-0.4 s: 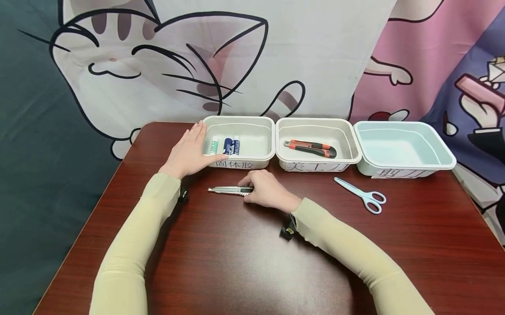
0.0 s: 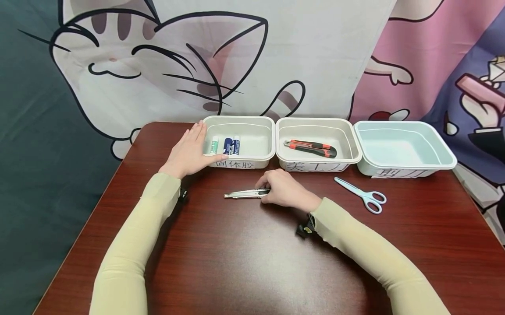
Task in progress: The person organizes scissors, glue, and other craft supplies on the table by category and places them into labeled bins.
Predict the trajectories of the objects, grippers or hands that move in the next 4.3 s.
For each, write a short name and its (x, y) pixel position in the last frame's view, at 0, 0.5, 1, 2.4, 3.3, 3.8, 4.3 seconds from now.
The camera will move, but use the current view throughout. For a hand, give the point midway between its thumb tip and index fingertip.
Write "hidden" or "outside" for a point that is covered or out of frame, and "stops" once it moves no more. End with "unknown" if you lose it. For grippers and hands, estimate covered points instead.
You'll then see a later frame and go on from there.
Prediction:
silver utility knife: (248, 193) (262, 199) (265, 199) (272, 186) (315, 120) (311, 127) (311, 134)
right hand: (259, 195) (275, 199) (274, 201) (280, 188) (324, 125) (319, 130) (319, 135)

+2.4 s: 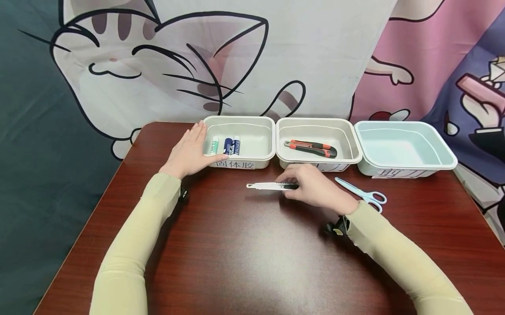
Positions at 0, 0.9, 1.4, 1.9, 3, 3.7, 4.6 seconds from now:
silver utility knife: (272, 186) (315, 121) (311, 127) (311, 134) (312, 140) stops
right hand: (280, 189) (324, 125) (319, 130) (320, 135) (336, 109) (353, 137) (367, 188)

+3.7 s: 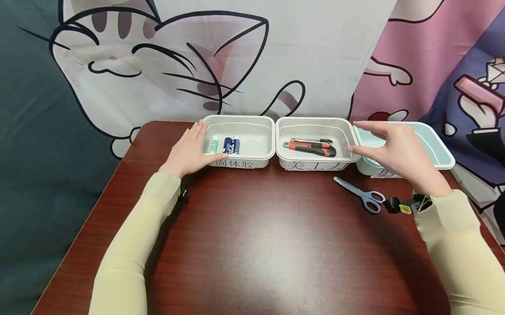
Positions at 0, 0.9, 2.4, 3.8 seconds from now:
right hand: (352, 136) (365, 188) (369, 203) unknown

